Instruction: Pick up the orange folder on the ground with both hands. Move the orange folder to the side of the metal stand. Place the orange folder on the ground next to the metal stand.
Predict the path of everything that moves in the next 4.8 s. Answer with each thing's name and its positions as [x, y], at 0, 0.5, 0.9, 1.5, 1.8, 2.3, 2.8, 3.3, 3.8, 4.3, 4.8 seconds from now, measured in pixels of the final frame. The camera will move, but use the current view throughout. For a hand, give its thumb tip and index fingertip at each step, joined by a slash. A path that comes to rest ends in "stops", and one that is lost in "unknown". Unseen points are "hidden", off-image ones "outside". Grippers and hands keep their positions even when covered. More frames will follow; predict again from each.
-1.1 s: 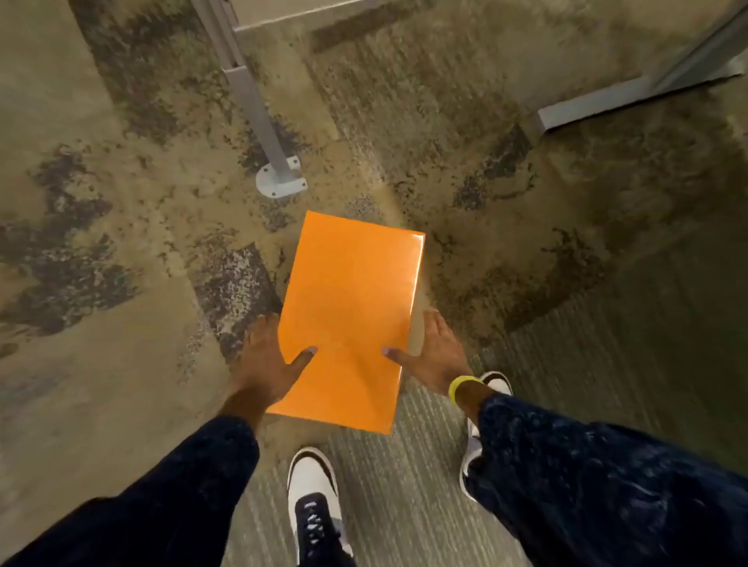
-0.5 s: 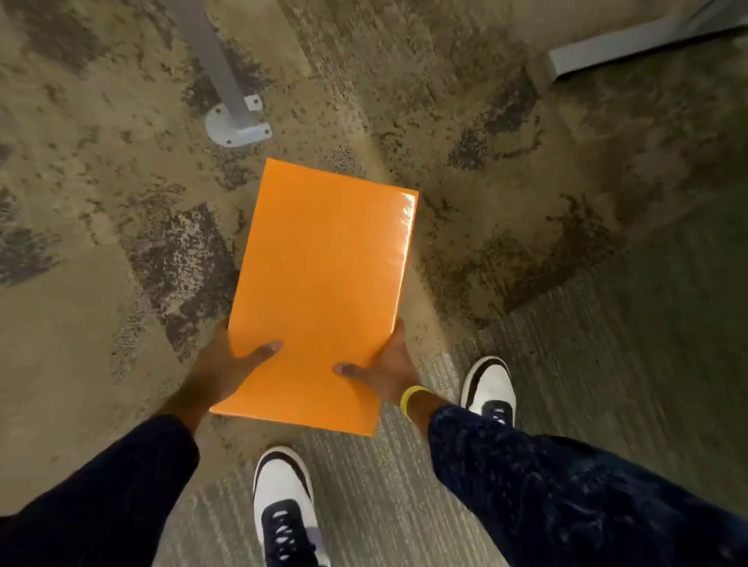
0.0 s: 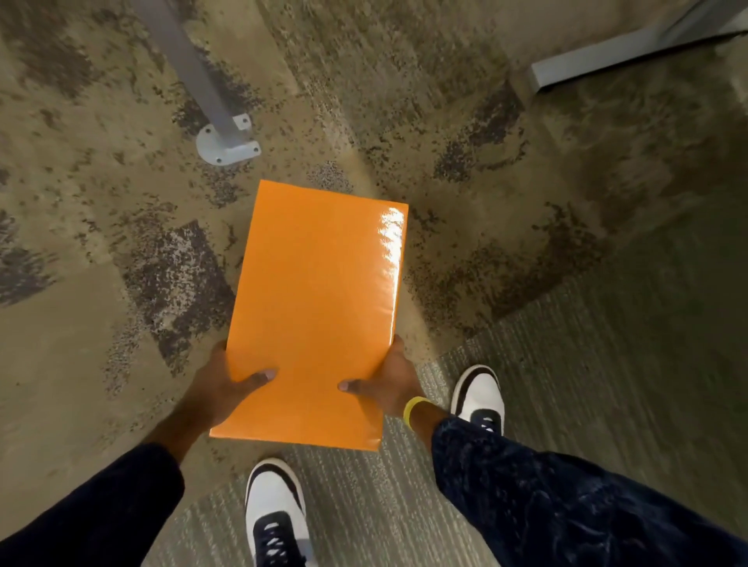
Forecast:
orange folder: [313, 313] [434, 260] [551, 200] [600, 152] [589, 153] [593, 150] [624, 133] [613, 136] [602, 142] [607, 136] [629, 103]
left hand: [273, 372]/[241, 340] [385, 306]/[344, 265] [503, 236]/[462, 210] [541, 170]/[528, 136] [538, 159]/[531, 133] [535, 159]/[528, 123] [552, 164]/[567, 110] [528, 179]/[549, 130] [522, 185]/[534, 127] [517, 170]/[543, 111] [547, 118]/[571, 69]
right hand: [342, 386]/[387, 337] [455, 338]/[487, 304] [559, 287]/[575, 254] [590, 223]/[609, 202] [579, 213]/[603, 209] [576, 203]/[605, 209] [569, 202]/[628, 189] [536, 209]/[596, 203] [551, 201]/[613, 222] [552, 188]/[614, 216] [573, 153]/[632, 177]

